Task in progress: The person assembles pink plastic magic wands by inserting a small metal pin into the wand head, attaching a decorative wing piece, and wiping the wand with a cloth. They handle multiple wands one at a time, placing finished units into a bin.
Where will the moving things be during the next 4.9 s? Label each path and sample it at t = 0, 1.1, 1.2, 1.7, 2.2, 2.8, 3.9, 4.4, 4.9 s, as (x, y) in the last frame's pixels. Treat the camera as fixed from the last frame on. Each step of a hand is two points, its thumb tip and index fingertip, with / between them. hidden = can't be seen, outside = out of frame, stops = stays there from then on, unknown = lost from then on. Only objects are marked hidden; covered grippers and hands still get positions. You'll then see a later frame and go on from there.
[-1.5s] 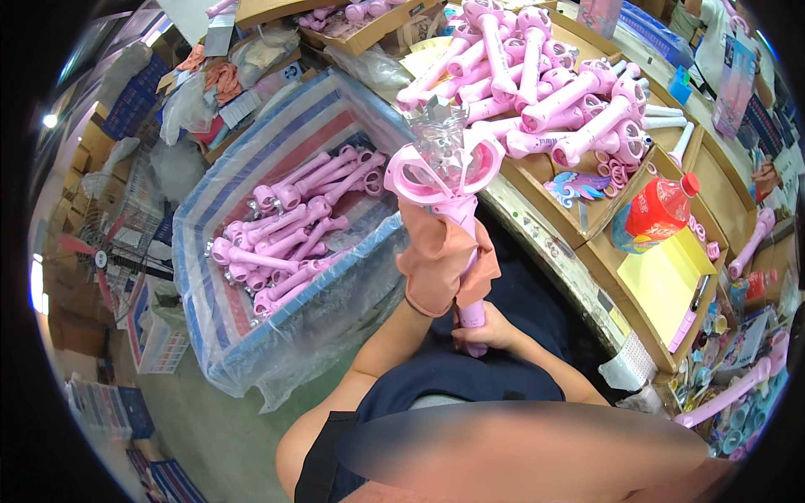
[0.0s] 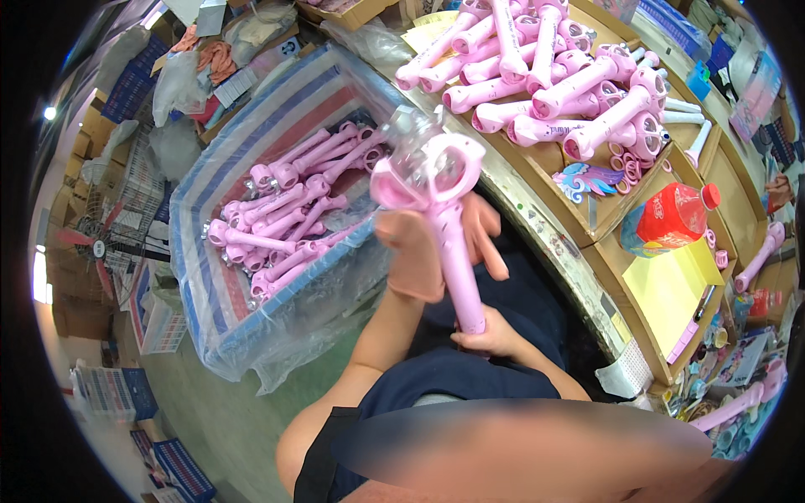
pink magic wand with silver crown: (448, 233) (444, 236) (431, 233) (437, 240) (445, 242) (446, 235) (444, 237) (427, 220) (455, 216)
salmon-orange wiping cloth: (421, 251) (426, 242) (430, 237) (411, 240) (409, 245) (410, 251) (407, 246) (397, 227) (429, 247)
thin metal pin tool: hidden hidden hidden (561, 252) (502, 248) (507, 240) (500, 244) (489, 246) (485, 284)
left hand: (425, 214)/(479, 223) (428, 183)/(425, 156) (403, 186)/(447, 171) (426, 193)/(438, 182) (428, 200)/(460, 187) (440, 216)/(436, 205) (456, 230)/(450, 208) (390, 161)/(445, 164) (479, 224)/(482, 219)
right hand: (452, 338)/(452, 317) (486, 185)/(477, 160) (486, 205)/(477, 192) (568, 260)/(573, 250) (521, 271)/(531, 257) (530, 246)/(520, 245) (514, 269)/(516, 250) (471, 310)/(481, 274) (448, 316)/(462, 289)

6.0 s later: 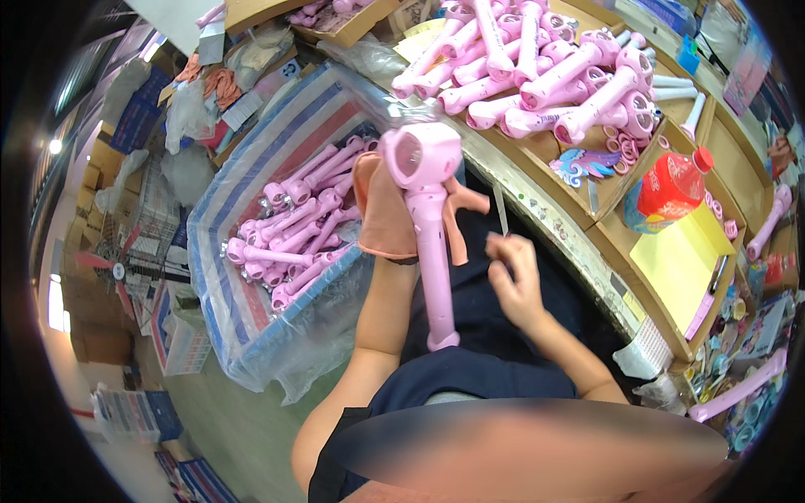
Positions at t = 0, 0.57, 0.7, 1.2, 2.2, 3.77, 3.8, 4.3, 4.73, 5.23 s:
pink magic wand with silver crown: (429, 226) (468, 244) (466, 242) (437, 237) (445, 264) (485, 262) (485, 262) (479, 257) (477, 259) (453, 253)
salmon-orange wiping cloth: (395, 216) (431, 240) (432, 240) (424, 237) (442, 260) (445, 266) (445, 266) (439, 259) (437, 262) (422, 255)
thin metal pin tool: (502, 216) (520, 172) (516, 166) (573, 231) hidden hidden hidden hidden hidden hidden
blue and purple decorative wing: (584, 166) (584, 166) (584, 166) (584, 166) (587, 171) (593, 252) (593, 249) (582, 233) (584, 232) (555, 196)
left hand: (403, 157)/(446, 168) (431, 172)/(467, 164) (424, 175)/(459, 166) (408, 194)/(418, 181) (406, 207)/(458, 202) (455, 233)/(458, 240) (455, 232)/(460, 239) (475, 234)/(465, 237) (454, 233)/(443, 237) (414, 212)/(421, 221)
right hand: (482, 272)/(490, 239) (488, 208)/(504, 171) (494, 210)/(502, 174) (578, 244)/(577, 229) (578, 192)/(572, 181) (527, 247)/(512, 266) (527, 247)/(512, 267) (522, 241)/(512, 258) (523, 242)/(510, 263) (521, 222)/(518, 251)

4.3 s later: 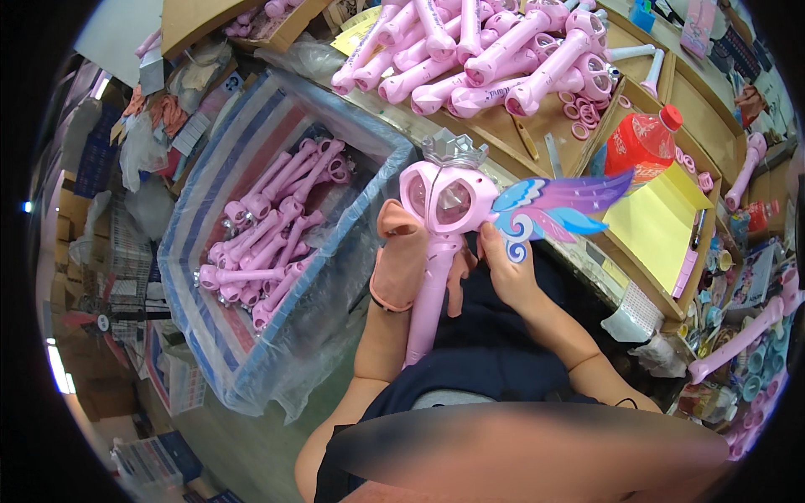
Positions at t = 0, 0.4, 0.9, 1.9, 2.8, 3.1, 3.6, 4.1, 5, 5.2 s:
pink magic wand with silver crown: (439, 254) (439, 255) (415, 251) (496, 15) hidden hidden hidden (500, 21) stops
pink magic wand with silver crown: hidden hidden hidden hidden (291, 266) (299, 281) (239, 264) (310, 214) (338, 193) (344, 235)
salmon-orange wiping cloth: (402, 258) (402, 259) (385, 255) (408, 274) (232, 321) (236, 326) (207, 342) (284, 214) (400, 257) (327, 231)
blue and purple decorative wing: (548, 210) (551, 208) (515, 174) (547, 141) stops
left hand: (436, 226)/(425, 231) (415, 227)/(403, 233) (369, 212)/(378, 221) (429, 261)/(422, 254) (233, 291)/(226, 285) (240, 310)/(235, 309) (208, 323)/(208, 327) (282, 196)/(295, 191) (411, 232)/(415, 235) (353, 213)/(345, 217)
right hand: (485, 227)/(478, 245) (487, 228)/(477, 251) (482, 207)/(483, 237) (479, 56)/(490, 48) (329, 237)/(320, 234) (311, 282)/(300, 273) (286, 254)/(275, 238) (413, 263)/(403, 234) (448, 258)/(429, 273) (452, 280)/(438, 291)

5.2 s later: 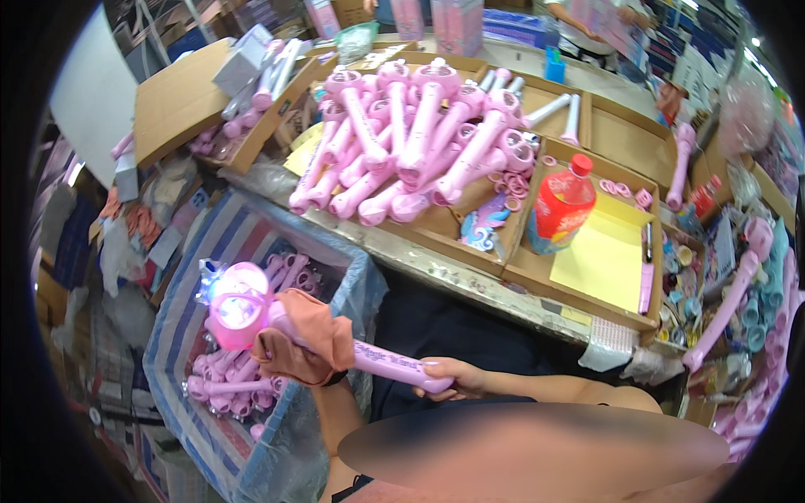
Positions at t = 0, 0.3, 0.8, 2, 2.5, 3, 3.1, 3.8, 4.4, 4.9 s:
pink magic wand with silver crown: (321, 340) (318, 327) (397, 259) (404, 273) (393, 340) (403, 350) (403, 351) (405, 356) (408, 344) (399, 333)
salmon-orange wiping cloth: (306, 337) (350, 354) (398, 388) (393, 360) (345, 368) (339, 361) (333, 361) (351, 377) (349, 361) (363, 367)
left hand: (325, 320)/(319, 324) (369, 331)/(353, 330) (431, 380)/(425, 374) (351, 328)/(403, 315) (380, 326)/(357, 306) (332, 313)/(345, 297) (317, 311)/(344, 294) (321, 330)/(338, 308) (338, 316)/(342, 298) (390, 322)/(354, 299)
right hand: (424, 363)/(416, 376) (402, 346)/(398, 355) (386, 221)/(377, 222) (391, 289)/(386, 278) (414, 355)/(413, 326) (421, 368)/(415, 339) (419, 375)/(411, 347) (420, 376)/(430, 357) (432, 345)/(423, 366) (420, 360)/(411, 350)

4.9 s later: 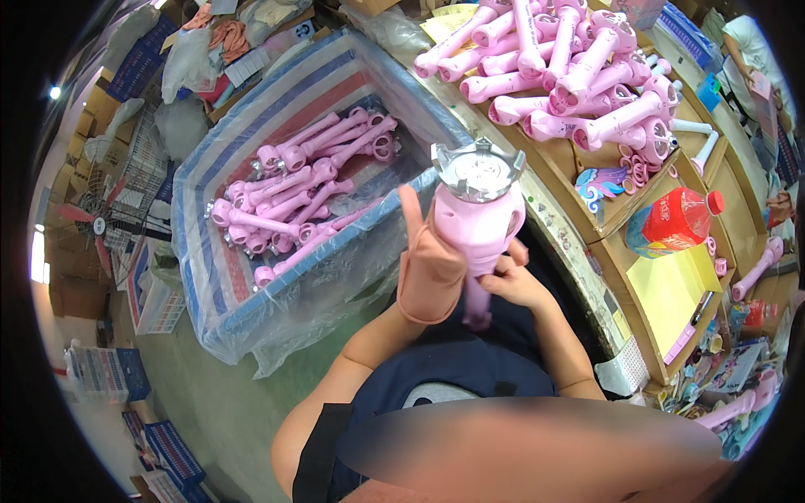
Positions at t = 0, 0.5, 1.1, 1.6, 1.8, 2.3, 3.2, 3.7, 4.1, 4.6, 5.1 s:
pink magic wand with silver crown: (479, 245) (504, 281) (507, 296) (481, 294) (460, 251) (415, 195) (404, 188) (460, 209) (460, 204) (457, 211) (461, 213)
salmon-orange wiping cloth: (430, 264) (437, 290) (440, 287) (429, 287) (437, 278) (417, 218) (404, 221) (440, 239) (439, 242) (420, 225) (434, 242)
left hand: (485, 231)/(457, 188) (507, 307)/(498, 246) (477, 286)/(486, 246) (488, 276)/(483, 253) (421, 251)/(481, 219) (411, 198)/(435, 192) (405, 178)/(427, 194) (470, 203)/(483, 210) (476, 214)/(479, 198) (463, 196)/(454, 186) (473, 235)/(464, 228)
right hand: (479, 282)/(473, 267) (528, 283)/(509, 255) (584, 238)/(537, 234) (555, 249)/(525, 253) (543, 230)/(509, 199) (494, 271)/(469, 265) (503, 268)/(466, 274) (460, 312)/(457, 296) (461, 307)/(462, 287) (467, 318)/(464, 301) (459, 303)/(460, 288)

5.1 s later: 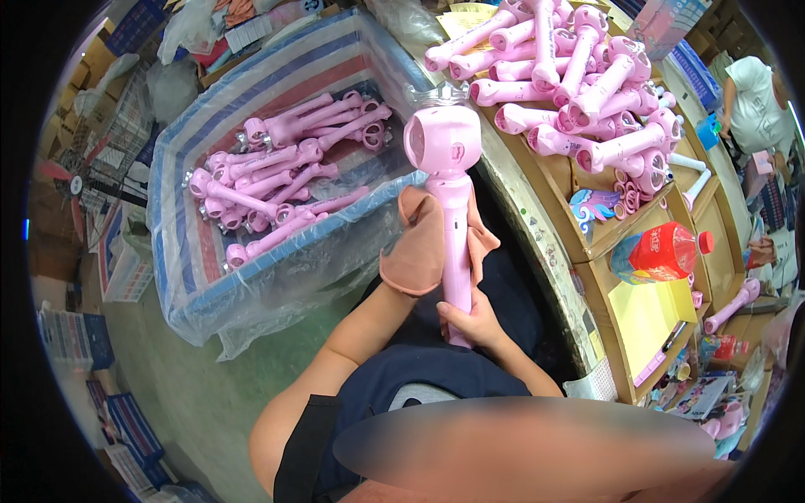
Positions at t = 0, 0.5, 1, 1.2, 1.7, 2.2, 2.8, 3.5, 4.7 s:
pink magic wand with silver crown: (452, 216) (471, 224) (446, 223) (442, 228) (452, 230) (452, 221) (460, 194) (449, 204) (402, 219)
salmon-orange wiping cloth: (421, 243) (438, 250) (425, 233) (406, 239) (422, 246) (415, 235) (430, 240) (412, 216) (365, 217)
thin metal pin tool: hidden hidden hidden hidden (568, 277) (511, 266) (479, 281) (472, 305) (560, 263)
left hand: (463, 241)/(454, 233) (465, 230)/(466, 224) (445, 211)/(447, 197) (456, 227)/(454, 203) (469, 205)/(477, 198) (439, 173)/(481, 207) (492, 206)/(485, 191) (451, 196)/(439, 172) (350, 170)/(383, 163)
right hand: (439, 308)/(440, 292) (489, 178)/(515, 132) (510, 191)/(508, 167) (587, 222)/(590, 213) (567, 286)/(578, 277) (496, 280)/(496, 279) (436, 307)/(469, 301) (433, 314)/(460, 300) (562, 275)/(567, 269)

